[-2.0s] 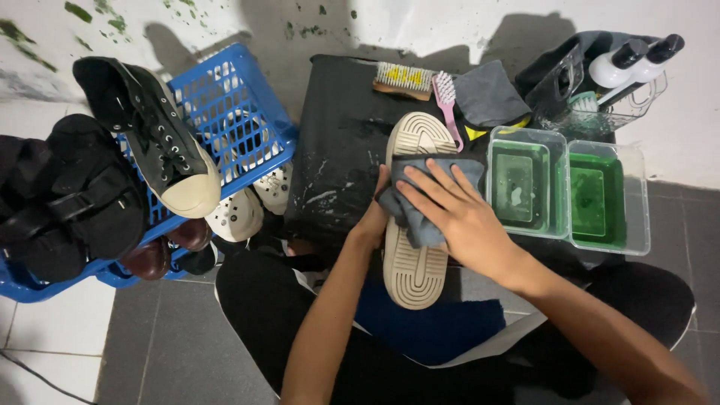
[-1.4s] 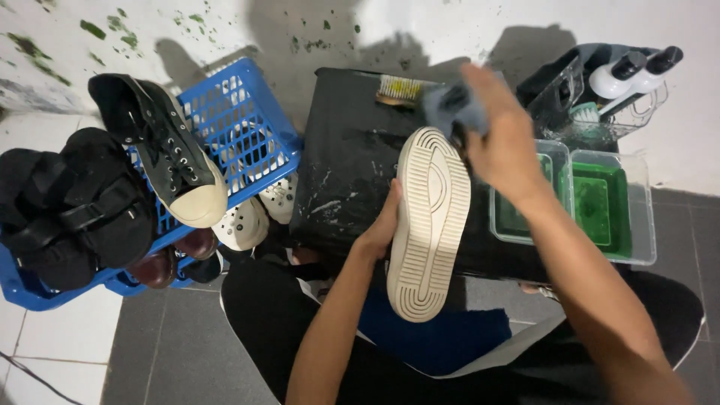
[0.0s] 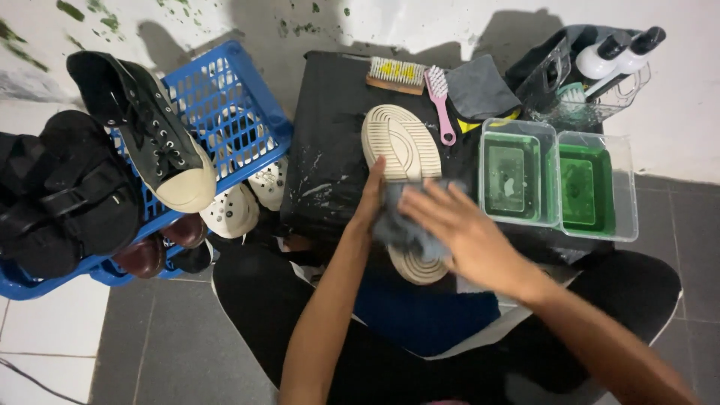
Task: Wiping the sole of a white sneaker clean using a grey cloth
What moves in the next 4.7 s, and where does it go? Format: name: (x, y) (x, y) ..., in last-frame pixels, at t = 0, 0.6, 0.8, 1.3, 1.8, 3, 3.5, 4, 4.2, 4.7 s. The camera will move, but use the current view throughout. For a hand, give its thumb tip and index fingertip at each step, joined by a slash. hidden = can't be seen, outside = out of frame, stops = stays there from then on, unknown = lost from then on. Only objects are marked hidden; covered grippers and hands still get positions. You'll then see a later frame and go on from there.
grey cloth: (411, 219) (418, 204) (429, 251) (411, 169) (428, 244) (470, 177) (460, 117) (416, 215) (413, 235) (463, 167)
left hand: (378, 153)/(393, 153) (369, 140)/(378, 148) (362, 146)/(379, 149) (368, 144)/(389, 150) (357, 142)/(381, 146) (362, 151)/(395, 151) (360, 149)/(391, 147) (360, 148)/(381, 151) (358, 150)/(379, 148) (370, 144)/(402, 150)
right hand: (428, 238)/(400, 205) (437, 239)/(409, 191) (447, 278)/(409, 237) (423, 194)/(399, 152) (444, 265)/(408, 223) (470, 162)/(478, 136) (471, 162)/(452, 136) (436, 255)/(408, 216) (443, 271)/(407, 241) (469, 155)/(465, 165)

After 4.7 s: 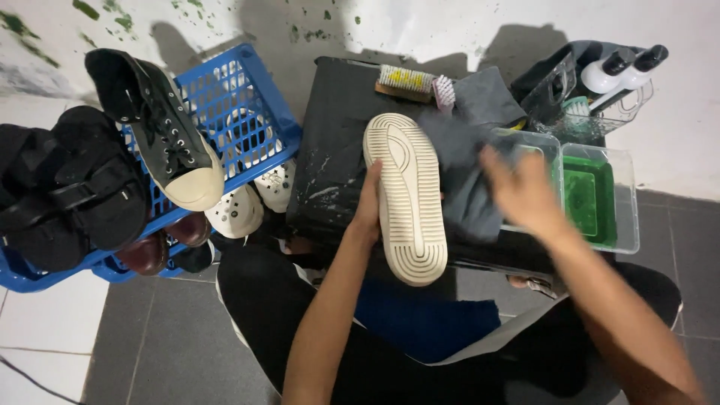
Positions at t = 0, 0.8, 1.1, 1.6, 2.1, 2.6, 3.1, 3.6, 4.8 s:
white sneaker: (406, 199) (405, 190) (407, 198) (409, 204) (404, 197) (403, 192) (404, 195) (407, 193) (398, 185)
grey cloth: (470, 174) (425, 238) (421, 224) (423, 181) (476, 266) (421, 218) (416, 227) (422, 252) (433, 210)
left hand: (381, 149)/(410, 157) (376, 161)/(393, 157) (374, 160)/(392, 162) (382, 160)/(404, 169) (372, 165)/(395, 160) (369, 149)/(386, 158) (377, 151)/(387, 156) (380, 161)/(395, 157) (390, 163)/(396, 163)
right hand: (477, 163)/(473, 173) (443, 284)/(419, 240) (455, 262)/(420, 217) (451, 212)/(426, 169) (508, 274)/(483, 272) (444, 270)/(412, 222) (435, 271)/(400, 221) (433, 292)/(402, 253) (421, 254)/(420, 197)

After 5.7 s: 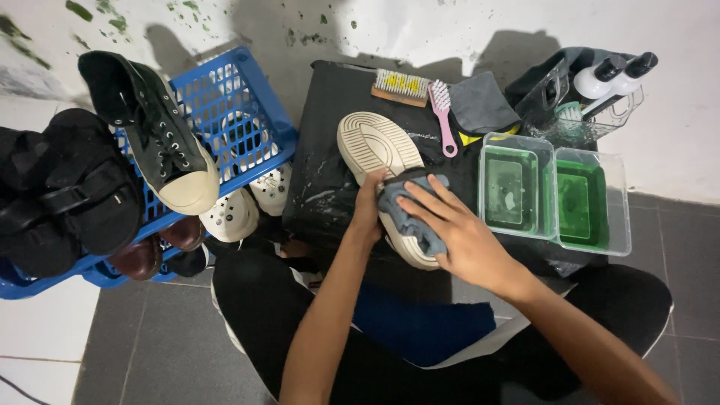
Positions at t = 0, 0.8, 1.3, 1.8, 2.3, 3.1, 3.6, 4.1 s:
grey cloth: (411, 209) (427, 247) (432, 239) (418, 232) (407, 189) (440, 252) (422, 237) (442, 253)
left hand: (382, 166)/(388, 168) (373, 165)/(380, 164) (370, 165)/(377, 166) (358, 154)/(373, 151) (363, 158)/(390, 173) (362, 165)/(387, 164) (377, 162)/(383, 166) (366, 161)/(382, 162)
right hand: (432, 249)/(403, 200) (435, 277)/(412, 254) (447, 262)/(420, 235) (406, 257)/(375, 219) (396, 213)/(368, 153) (449, 286)/(439, 267) (419, 272)/(392, 242) (455, 279)/(432, 256)

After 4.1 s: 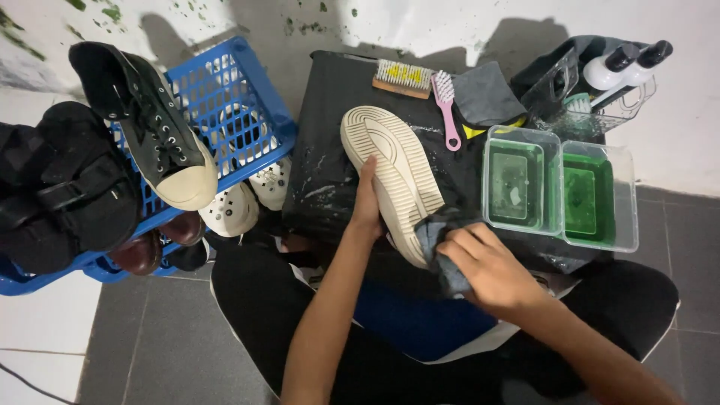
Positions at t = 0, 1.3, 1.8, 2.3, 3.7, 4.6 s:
grey cloth: (446, 250) (448, 248) (427, 236) (502, 236) (452, 184) (510, 256)
left hand: (367, 155)/(384, 156) (339, 158)/(368, 155) (340, 154)/(368, 148) (334, 157)/(366, 153) (357, 153)/(377, 156) (360, 152)/(385, 152)
right hand: (458, 277)/(435, 253) (436, 260)/(438, 247) (391, 248)/(392, 245) (485, 242)/(482, 228) (463, 208)/(452, 171) (576, 223)/(541, 221)

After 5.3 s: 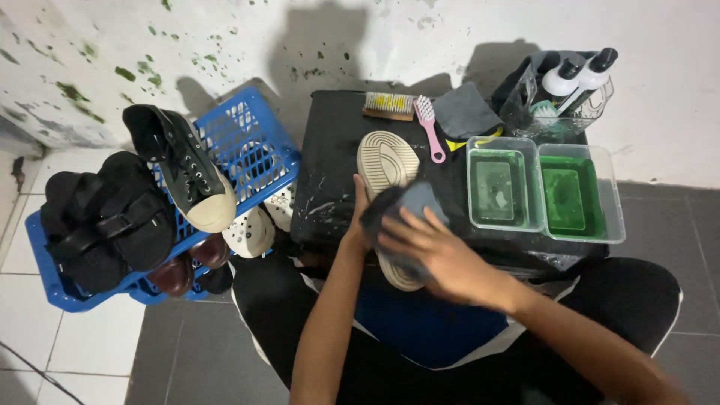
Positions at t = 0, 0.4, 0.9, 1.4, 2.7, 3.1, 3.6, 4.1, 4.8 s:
grey cloth: (405, 225) (400, 237) (454, 161) (415, 175) (402, 184) (394, 235) (426, 164) (409, 206) (407, 250)
left hand: (353, 162)/(395, 170) (362, 153)/(382, 162) (366, 169)/(398, 180) (365, 172)/(395, 176) (349, 174)/(392, 179) (353, 176)/(378, 161) (360, 162)/(398, 176) (353, 171)/(394, 180) (361, 175)/(384, 173)
right hand: (403, 265)/(381, 232) (414, 262)/(381, 240) (454, 172)/(447, 143) (423, 204)/(414, 171) (414, 231)/(397, 189) (418, 277)/(377, 247) (452, 186)/(425, 133) (422, 254)/(377, 212) (436, 287)/(381, 249)

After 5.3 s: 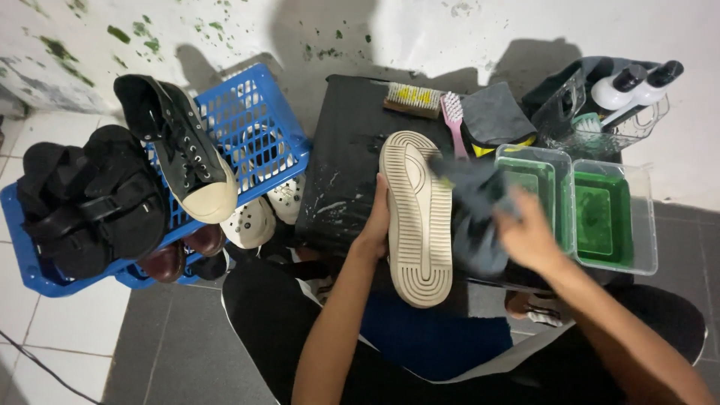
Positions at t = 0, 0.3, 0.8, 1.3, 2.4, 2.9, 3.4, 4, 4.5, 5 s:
grey cloth: (475, 211) (432, 199) (425, 268) (433, 202) (442, 207) (443, 186) (434, 203) (430, 245) (429, 223) (433, 226)
left hand: (381, 165)/(415, 177) (385, 169)/(417, 184) (394, 170)/(416, 180) (394, 176)/(426, 196) (390, 176)/(426, 192) (393, 172)/(418, 191) (390, 173)/(416, 190) (388, 173)/(421, 192) (385, 174)/(418, 193) (386, 169)/(417, 183)
right hand: (486, 221)/(469, 202) (452, 214)/(430, 181) (438, 271)/(410, 255) (444, 215)/(425, 201) (453, 220)/(431, 214) (461, 217)/(420, 173) (456, 210)/(420, 190) (440, 247)/(426, 244) (463, 232)/(421, 204) (468, 256)/(424, 212)

